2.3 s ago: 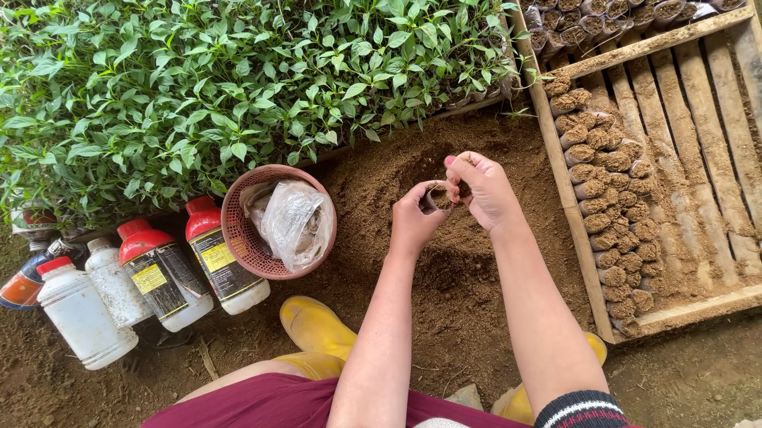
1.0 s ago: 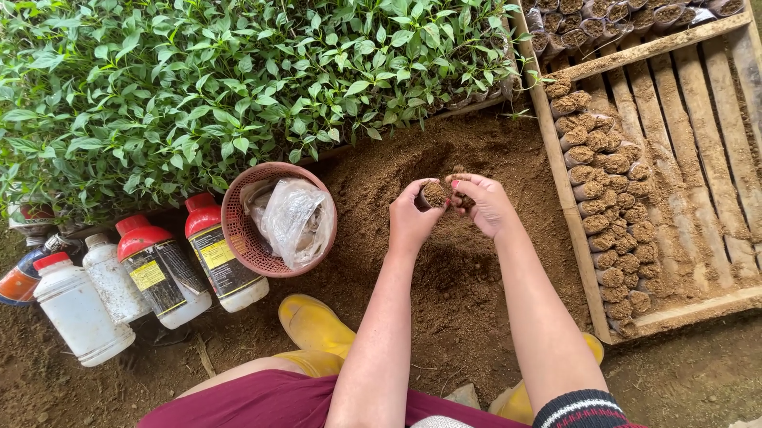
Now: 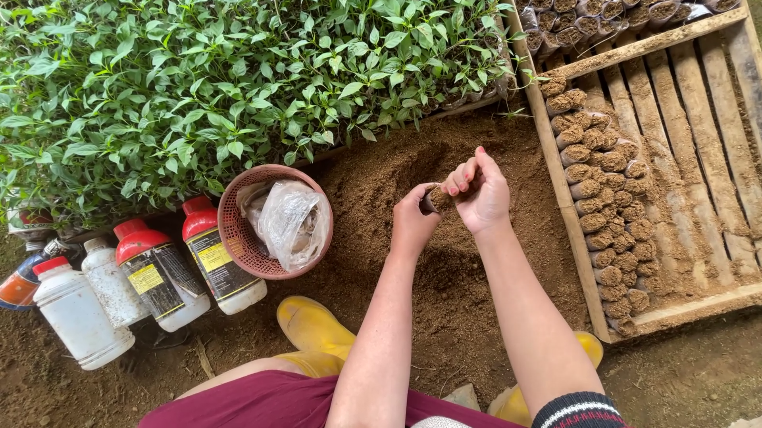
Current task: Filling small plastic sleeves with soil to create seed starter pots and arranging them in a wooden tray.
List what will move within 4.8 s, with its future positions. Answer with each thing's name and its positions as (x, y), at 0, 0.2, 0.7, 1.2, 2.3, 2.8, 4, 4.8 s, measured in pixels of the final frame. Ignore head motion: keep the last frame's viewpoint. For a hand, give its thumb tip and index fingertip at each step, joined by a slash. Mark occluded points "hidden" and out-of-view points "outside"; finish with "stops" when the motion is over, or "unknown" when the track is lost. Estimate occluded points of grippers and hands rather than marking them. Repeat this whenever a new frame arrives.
small plastic soil sleeve: (437, 200) (437, 201) (433, 198) (433, 198) (434, 194) (435, 197) (654, 336) (606, 312)
left hand: (435, 210)/(441, 190) (438, 214)/(440, 192) (441, 208)/(441, 188) (440, 203)/(436, 185) (449, 205)/(437, 180) (444, 209)/(438, 185) (486, 280)/(484, 278) (507, 330)/(508, 323)
right hand: (485, 146)/(473, 178) (482, 145)/(470, 175) (432, 201)/(449, 192) (437, 196)/(451, 192) (436, 233)/(440, 216) (469, 195)/(457, 183) (676, 356)/(659, 320) (615, 321)/(609, 303)

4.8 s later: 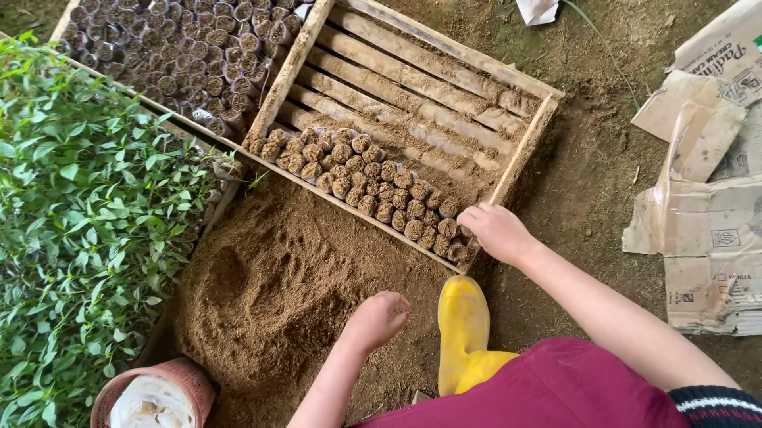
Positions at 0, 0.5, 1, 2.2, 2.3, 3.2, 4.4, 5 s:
small plastic soil sleeve: (467, 232) (463, 234) (489, 301) stops
small plastic soil sleeve: hidden hidden hidden hidden hidden hidden (284, 334) (259, 345)
crumpled clear plastic bag: (152, 405) (152, 405) (152, 405) (152, 405) (152, 405) outside outside outside
left hand: (402, 318)/(404, 311) (408, 319)/(413, 308) (411, 323)/(414, 314) outside outside (274, 384)/(297, 360) (266, 340)/(293, 331) (249, 347)/(256, 343)
right hand: (482, 231)/(464, 223) (481, 236)/(459, 220) (490, 228)/(462, 210) outside outside outside (281, 333)/(285, 319) (255, 331)/(264, 316)

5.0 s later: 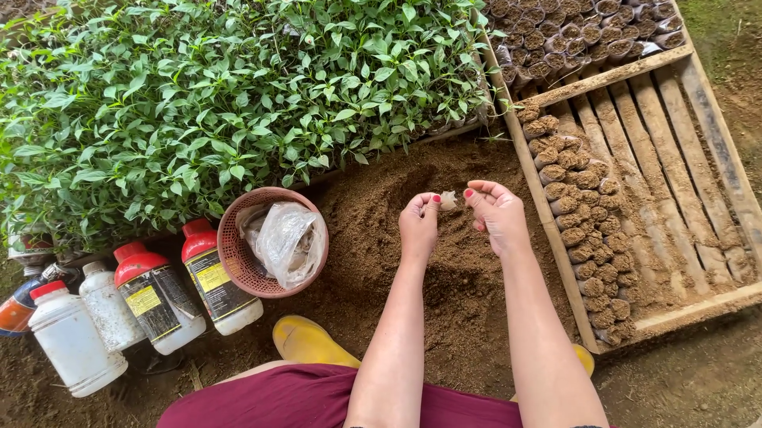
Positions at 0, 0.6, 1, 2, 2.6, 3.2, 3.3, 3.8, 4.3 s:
small plastic soil sleeve: (448, 201) (443, 196) (436, 204) (415, 207) (424, 219) (436, 223) (437, 223) (438, 218) (439, 217)
left hand: (439, 195)/(443, 197) (436, 192)/(434, 195) (453, 205)/(436, 193) (410, 213)/(411, 216) (417, 222)/(426, 216) (424, 230)/(438, 223) (424, 229)/(438, 223) (431, 223)/(446, 216) (434, 226)/(442, 213)
right hand: (465, 188)/(472, 184) (449, 200)/(451, 200) (454, 203)/(451, 200) (416, 250)/(425, 238) (467, 189)/(459, 201) (478, 172)/(466, 184) (479, 172)/(467, 184) (481, 170)/(470, 187) (483, 171)/(471, 193)

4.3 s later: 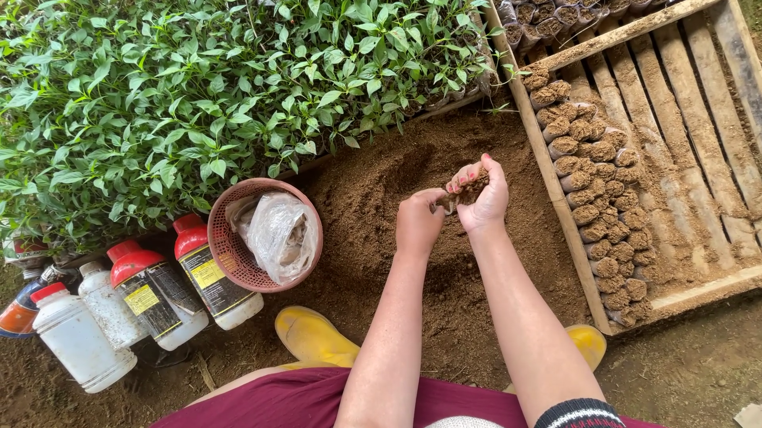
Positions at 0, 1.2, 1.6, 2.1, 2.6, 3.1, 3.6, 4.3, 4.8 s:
small plastic soil sleeve: (444, 203) (443, 201) (446, 201) (439, 196) (440, 197) (441, 202) (440, 200) (432, 200) (428, 198)
left hand: (439, 213)/(447, 199) (435, 208)/(443, 197) (442, 211)/(445, 193) (437, 207)/(439, 187) (440, 211)/(438, 176) (438, 216)/(446, 193) (435, 213)/(441, 189) (439, 207)/(437, 186) (439, 210)/(430, 185)
right hand: (491, 152)/(477, 178) (446, 202)/(452, 193) (475, 150)/(473, 174) (443, 186)/(452, 182) (451, 205)/(454, 193) (452, 193)/(457, 182) (459, 197)/(443, 189) (440, 195)/(448, 180) (423, 231)/(425, 217)

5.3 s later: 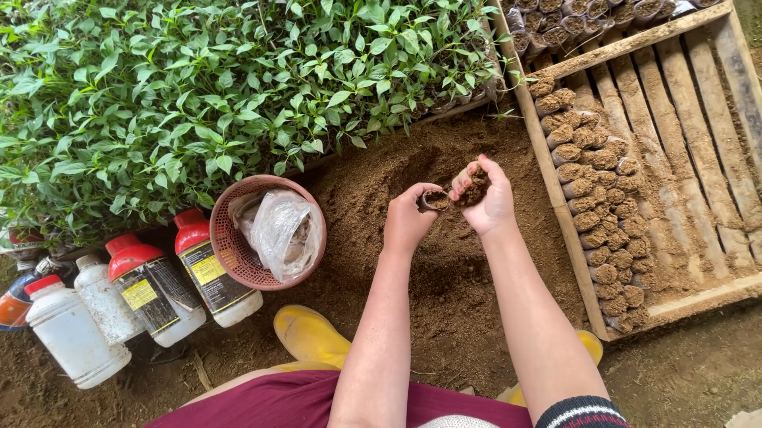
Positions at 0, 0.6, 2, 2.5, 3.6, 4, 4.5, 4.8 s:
small plastic soil sleeve: (433, 200) (437, 198) (439, 201) (440, 193) (485, 273) outside (663, 297) (632, 292)
left hand: (439, 212)/(439, 191) (439, 214)/(442, 193) (443, 214)/(442, 193) (441, 207)/(442, 184) (490, 285)/(493, 228) (521, 303)/(526, 282) (515, 317)/(517, 305) (511, 319)/(515, 308)
right hand: (484, 154)/(475, 172) (448, 168)/(458, 180) (470, 147)/(471, 183) (460, 158)/(440, 172) (502, 279)/(487, 248) (744, 345)/(728, 308) (651, 302)/(640, 275) (619, 300)/(614, 274)

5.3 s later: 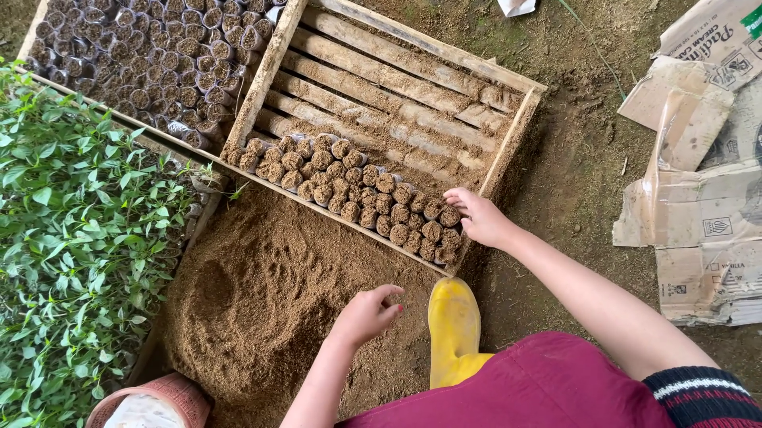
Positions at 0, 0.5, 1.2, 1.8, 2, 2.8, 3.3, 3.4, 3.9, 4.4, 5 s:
small plastic soil sleeve: hidden (350, 298) (258, 312) (245, 298) (241, 296) (242, 294) (235, 299) (238, 296) (241, 301) (255, 302) (277, 298)
left hand: (396, 308)/(401, 295) (344, 260)/(364, 256) (184, 313)/(234, 276) (236, 330)/(212, 296) (237, 320)/(221, 291) (228, 302)/(211, 291) (232, 301)/(222, 297) (238, 302)/(231, 301) (240, 311)/(237, 301) (248, 310)/(253, 296) (266, 304)/(271, 288)
right hand: (466, 219)/(448, 195) (434, 206)/(417, 198) (267, 303)/(268, 297) (255, 281)/(257, 279) (252, 293)/(254, 281) (249, 280)/(253, 277) (242, 299)/(242, 302) (243, 291)/(241, 294) (284, 312)/(290, 290) (299, 292)/(302, 292) (244, 239)/(248, 260)

